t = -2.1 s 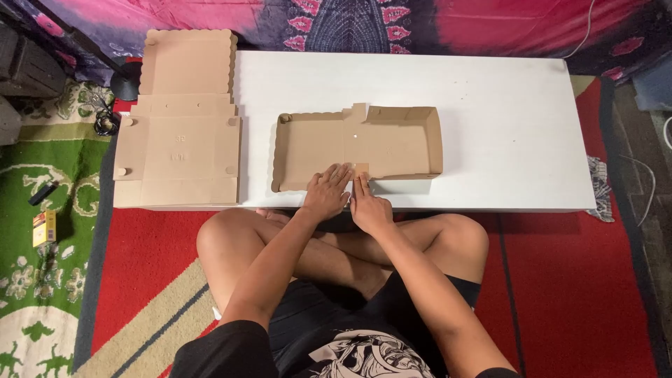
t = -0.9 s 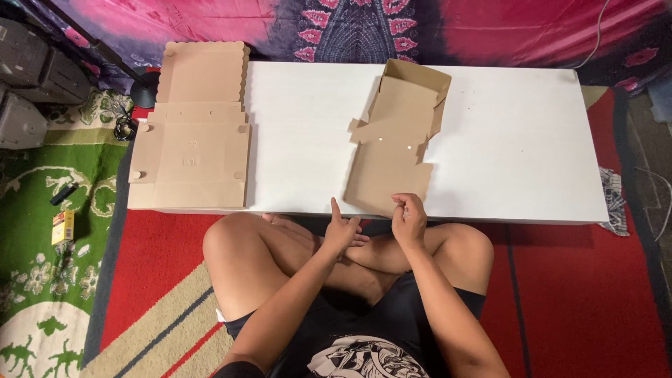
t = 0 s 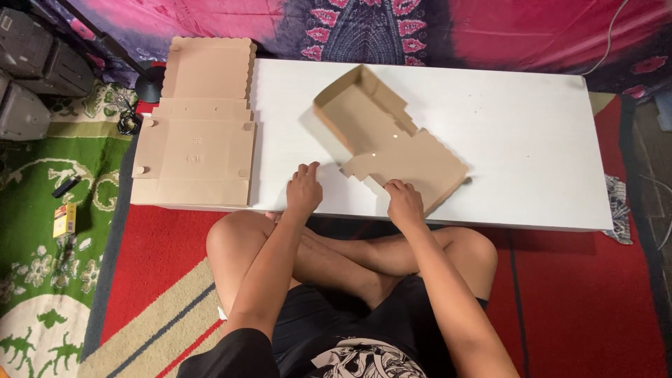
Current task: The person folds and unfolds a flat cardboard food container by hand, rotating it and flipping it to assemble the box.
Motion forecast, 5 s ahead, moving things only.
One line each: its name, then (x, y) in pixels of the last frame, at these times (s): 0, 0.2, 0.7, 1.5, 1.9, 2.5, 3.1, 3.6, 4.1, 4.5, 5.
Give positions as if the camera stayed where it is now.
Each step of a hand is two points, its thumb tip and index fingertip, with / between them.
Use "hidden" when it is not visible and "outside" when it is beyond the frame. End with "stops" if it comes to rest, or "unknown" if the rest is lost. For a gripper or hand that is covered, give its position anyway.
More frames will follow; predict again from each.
brown cardboard food container with raised sides: (386, 145) (361, 150) (367, 150) (373, 165) (376, 165) (376, 164) (374, 162) (378, 156) (377, 149) (381, 158) (385, 169)
left hand: (315, 184)/(316, 167) (337, 190)/(346, 179) (353, 191)/(355, 191) (366, 198)/(365, 197) (363, 190)/(362, 183) (361, 204)/(360, 197) (360, 210)/(364, 194) (355, 196)/(374, 179) (365, 194)/(373, 183) (367, 196)/(373, 191) (361, 207)/(368, 203)
right hand: (394, 196)/(386, 189) (396, 193)/(387, 187) (373, 210)/(366, 193) (380, 205)/(375, 197) (379, 211)/(375, 197) (368, 213)/(371, 192) (366, 213)/(372, 192) (369, 207)/(376, 186) (371, 205)/(377, 179) (374, 211)/(380, 189) (367, 218)/(377, 196)

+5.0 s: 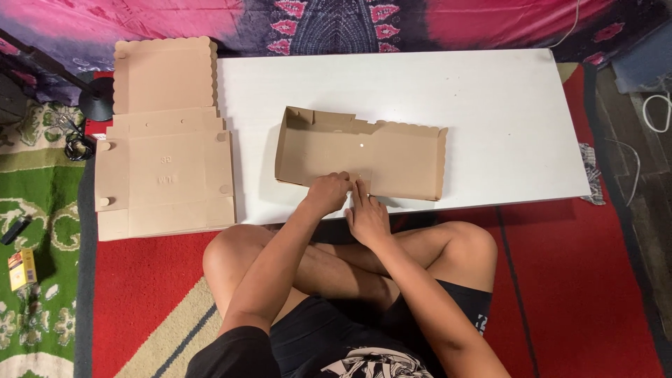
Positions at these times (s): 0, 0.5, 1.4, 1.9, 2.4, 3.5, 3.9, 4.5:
left hand: (340, 197)/(347, 192) (342, 190)/(345, 190) (316, 189)/(324, 166) (329, 183)/(330, 185) (329, 186)/(330, 187) (331, 188)/(337, 183) (341, 192)/(345, 185) (358, 200)/(359, 198)
right hand: (348, 209)/(355, 185) (354, 213)/(359, 188) (356, 197)/(348, 183) (346, 182)/(344, 180) (344, 186)/(346, 186) (358, 193)/(354, 189) (364, 216)/(355, 195) (424, 205)/(425, 189)

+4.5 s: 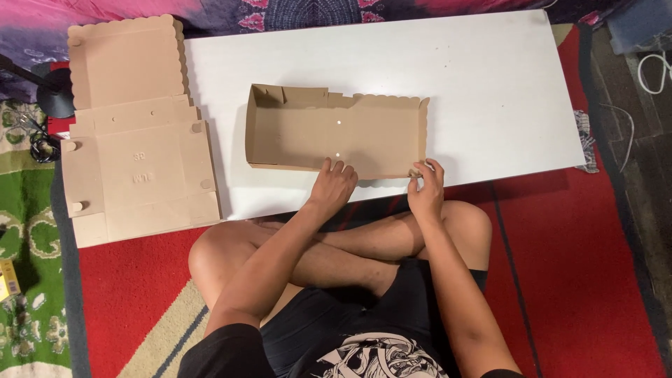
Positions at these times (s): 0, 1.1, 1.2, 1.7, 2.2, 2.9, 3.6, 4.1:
brown cardboard food container with raised sides: (338, 133) (340, 106) (339, 106) (347, 107) (403, 129) (402, 127) (403, 127) (409, 125)
left hand: (346, 181)/(347, 178) (332, 195)/(332, 169) (328, 198)/(331, 176) (318, 179)/(324, 180) (325, 174)/(330, 170) (340, 188)/(337, 186) (341, 183)/(342, 180) (344, 186)/(348, 185)
right hand: (414, 181)/(415, 165) (366, 169)/(358, 157) (379, 171)/(367, 161) (372, 175)/(366, 172) (362, 179)/(362, 180) (362, 186)/(358, 182) (371, 183)/(369, 178) (362, 186)/(362, 188)

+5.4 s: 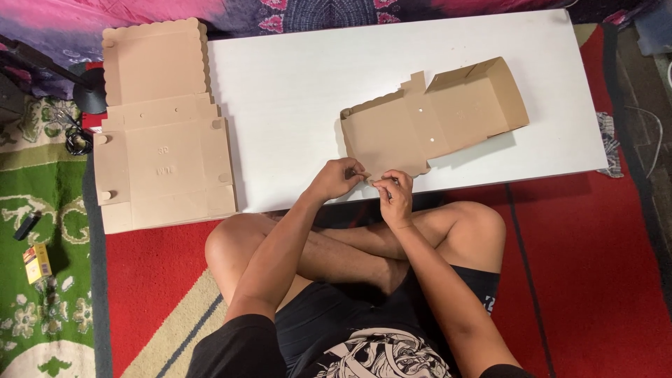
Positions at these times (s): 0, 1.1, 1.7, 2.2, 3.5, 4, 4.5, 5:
brown cardboard food container with raised sides: (426, 123) (427, 125) (420, 124) (386, 105) stops
right hand: (378, 184)/(374, 187) (373, 189)/(367, 190) (373, 181)/(370, 180) (364, 173)/(371, 171) (374, 185)/(368, 185) stops

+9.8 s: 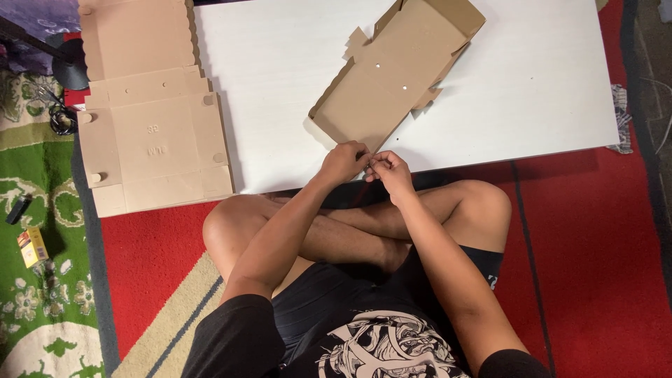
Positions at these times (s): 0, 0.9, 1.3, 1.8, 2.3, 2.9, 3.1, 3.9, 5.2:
brown cardboard food container with raised sides: (393, 77) (391, 71) (369, 70) (330, 76) (327, 91) (323, 87) (324, 85) (339, 91) (334, 97)
left hand: (367, 159)/(366, 160) (351, 150)/(352, 149) (303, 133)/(305, 134) (270, 146)/(263, 119) (252, 133)/(252, 121) (262, 130)/(259, 109) (262, 132)/(260, 110) (237, 112)/(225, 102) (260, 116)/(249, 87)
right hand: (372, 162)/(372, 159) (378, 160)/(371, 151) (375, 159)/(367, 150) (389, 151)/(380, 147) (403, 148)/(402, 136) (389, 143)/(394, 142) (392, 142)/(394, 139) (421, 137)/(420, 128) (413, 126)/(423, 112)

